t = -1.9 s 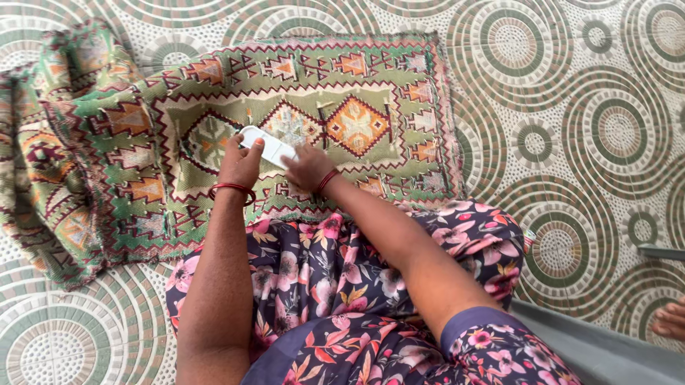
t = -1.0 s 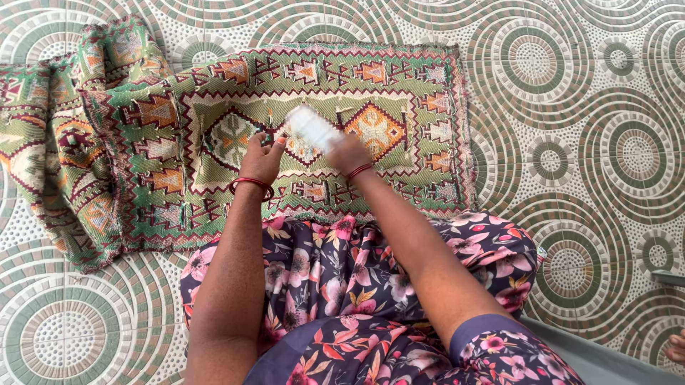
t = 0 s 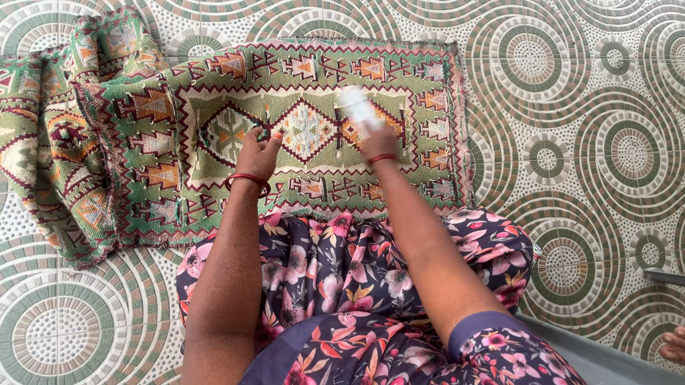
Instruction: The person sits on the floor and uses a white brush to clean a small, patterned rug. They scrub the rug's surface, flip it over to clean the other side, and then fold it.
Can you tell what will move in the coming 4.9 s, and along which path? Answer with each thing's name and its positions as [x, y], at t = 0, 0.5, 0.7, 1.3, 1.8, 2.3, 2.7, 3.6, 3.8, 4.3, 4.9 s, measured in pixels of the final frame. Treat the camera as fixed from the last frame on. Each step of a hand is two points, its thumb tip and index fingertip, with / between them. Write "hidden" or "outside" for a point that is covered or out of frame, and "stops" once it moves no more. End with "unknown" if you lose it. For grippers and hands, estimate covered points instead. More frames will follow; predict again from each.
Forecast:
white brush: [361, 112] [327, 117] [337, 125] [376, 140] [479, 100] [525, 111] [514, 109] [338, 140] [317, 164] [375, 125] [362, 126]
green patterned rug with three diamonds: [294, 136] [293, 138] [294, 138] [299, 137] [299, 137] [289, 146] [271, 131] [228, 119] stops
left hand: [279, 135]/[258, 130] [282, 138]/[261, 132] [282, 138]/[262, 133] [325, 184]/[306, 163] [307, 165]/[284, 157] [268, 173]/[247, 178] [232, 138]/[223, 143] [316, 181]/[306, 162] [307, 189]/[300, 179] stops
right hand: [367, 133]/[373, 128] [343, 131]/[347, 131] [352, 140]/[360, 137] [394, 159]/[399, 150] [478, 121]/[488, 112] [524, 121]/[513, 124] [513, 118]/[503, 122] [346, 159]/[350, 148] [330, 180]/[329, 172] [369, 155]/[376, 137] [360, 159]/[366, 149]

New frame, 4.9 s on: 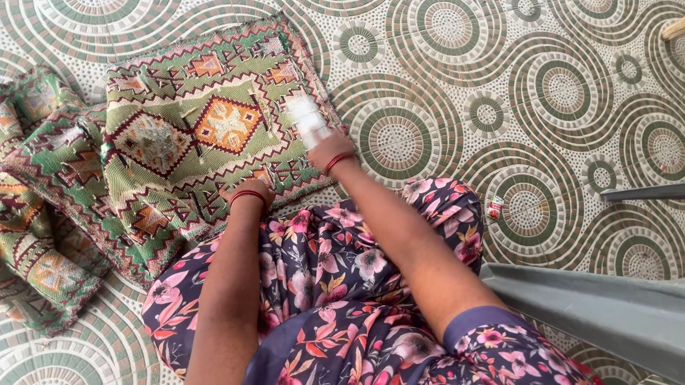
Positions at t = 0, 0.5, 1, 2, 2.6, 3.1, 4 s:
white brush: [308, 121] [333, 113] [361, 109] [305, 143] [326, 139] [315, 143] [441, 44]
green patterned rug with three diamonds: [165, 144] [165, 150] [165, 147] [166, 146] [168, 149] [170, 149] [231, 136]
left hand: [270, 193]/[261, 192] [272, 192]/[259, 192] [273, 194]/[259, 192] [272, 195]/[260, 190] [191, 162]/[177, 162] [198, 178]/[184, 182] [190, 168]/[172, 167]
right hand: [315, 154]/[319, 142] [328, 139]/[342, 120] [344, 128]/[358, 117] [309, 174]/[321, 142] [317, 157]/[346, 140] [314, 163]/[329, 155] [431, 57]/[426, 57]

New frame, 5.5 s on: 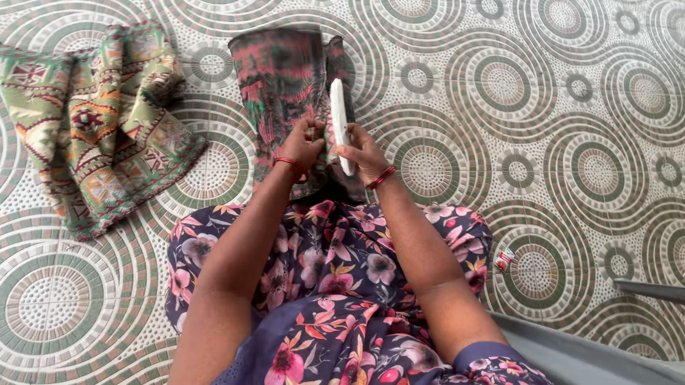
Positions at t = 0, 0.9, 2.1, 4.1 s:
white brush: [340, 126] [356, 117] [309, 145] [562, 58]
green patterned rug with three diamonds: [298, 109] [299, 112] [299, 115] [372, 42]
left hand: [324, 142]/[321, 127] [322, 133]/[314, 125] [304, 127]/[307, 123] [188, 7]/outside
right hand: [339, 149]/[337, 130] [349, 134]/[343, 116] [307, 166]/[303, 148] [611, 27]/[577, 30]

